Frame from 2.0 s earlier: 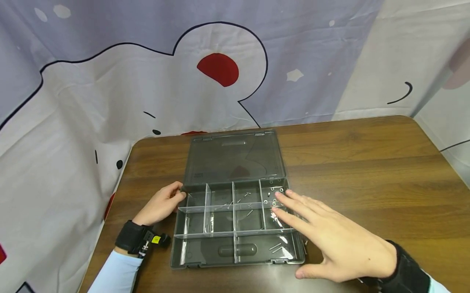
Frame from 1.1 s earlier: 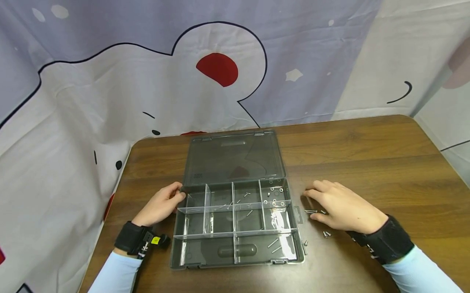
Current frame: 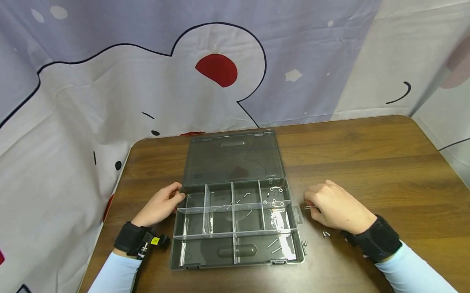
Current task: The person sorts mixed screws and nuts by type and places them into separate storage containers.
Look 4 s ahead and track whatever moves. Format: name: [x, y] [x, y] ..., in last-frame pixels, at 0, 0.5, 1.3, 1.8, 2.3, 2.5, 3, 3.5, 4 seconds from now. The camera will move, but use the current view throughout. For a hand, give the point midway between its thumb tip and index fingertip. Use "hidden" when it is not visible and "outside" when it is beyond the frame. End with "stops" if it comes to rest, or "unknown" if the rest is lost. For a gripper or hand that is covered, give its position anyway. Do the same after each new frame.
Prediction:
long silver screw: [308, 208] [301, 207] [265, 219] [267, 244] stops
long silver screw: hidden hidden hidden hidden [311, 209] [311, 209] [311, 209] [308, 205] [297, 216]
right hand: [310, 206] [299, 205] [266, 216] [266, 229] [292, 210] [297, 206] [306, 206] [309, 204] [298, 214]

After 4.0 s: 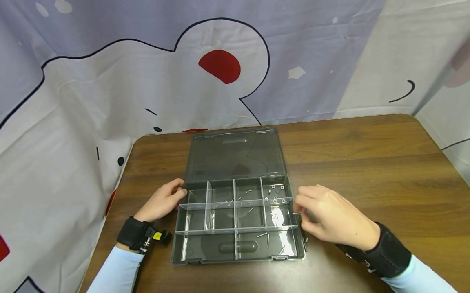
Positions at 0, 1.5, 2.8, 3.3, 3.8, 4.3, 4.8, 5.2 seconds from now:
long silver screw: [298, 213] [278, 248] stops
long silver screw: [306, 243] [306, 243] [307, 242] [306, 238] [311, 228] [292, 232] [279, 238] [275, 236]
right hand: [299, 212] [284, 230] [308, 246] [309, 237] [310, 227] [291, 229] [280, 235] [277, 238]

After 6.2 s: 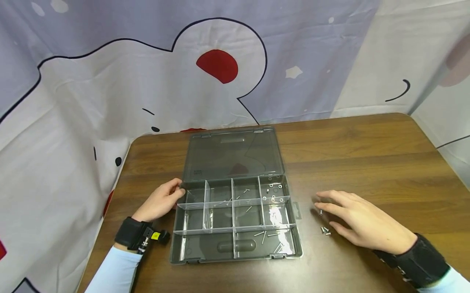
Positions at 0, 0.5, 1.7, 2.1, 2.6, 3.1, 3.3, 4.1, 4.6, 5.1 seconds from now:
short silver screw: hidden [320, 210] [240, 208] [216, 212] hidden hidden hidden hidden hidden hidden
short silver screw: [321, 212] [321, 212] [321, 212] [321, 212] [321, 212] [321, 212] [321, 212] [315, 212] [287, 202] [233, 208]
right hand: [316, 211] [318, 212] [250, 208] [220, 214] [222, 220] [273, 204] [292, 205] [314, 214] [292, 204] [240, 206]

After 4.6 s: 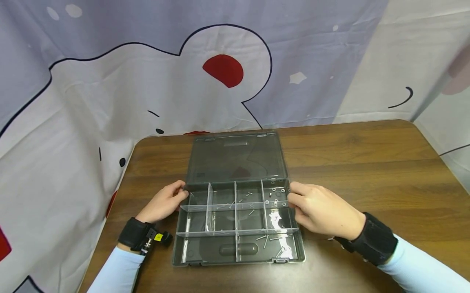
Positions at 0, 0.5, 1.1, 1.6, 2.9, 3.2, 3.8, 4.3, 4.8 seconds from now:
short silver screw: [291, 206] [237, 211] hidden hidden hidden hidden hidden hidden [225, 220]
short silver screw: [330, 239] hidden hidden hidden [324, 235] [321, 233] [295, 209] [245, 203] hidden
right hand: [296, 207] [243, 209] [214, 224] [239, 216] [315, 234] [316, 232] [295, 209] [247, 201] [215, 213]

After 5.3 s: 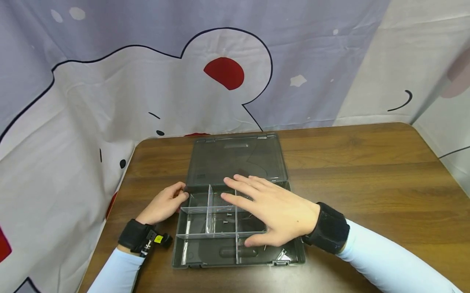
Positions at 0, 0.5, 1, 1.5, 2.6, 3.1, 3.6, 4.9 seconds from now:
short silver screw: hidden hidden [325, 234] [321, 237] [248, 214] [224, 229] stops
right hand: [232, 217] [284, 209] [313, 233] [315, 236] [249, 211] [215, 225] [244, 217] [322, 238]

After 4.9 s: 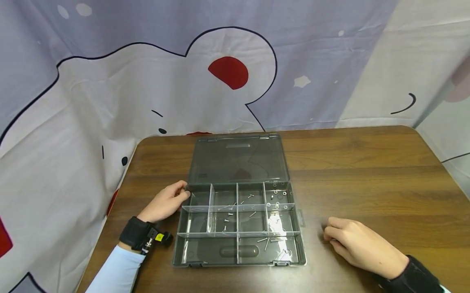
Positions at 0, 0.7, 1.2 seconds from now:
short silver screw: [327, 238] [275, 214] [231, 215]
right hand: [323, 239] [278, 212] [236, 210]

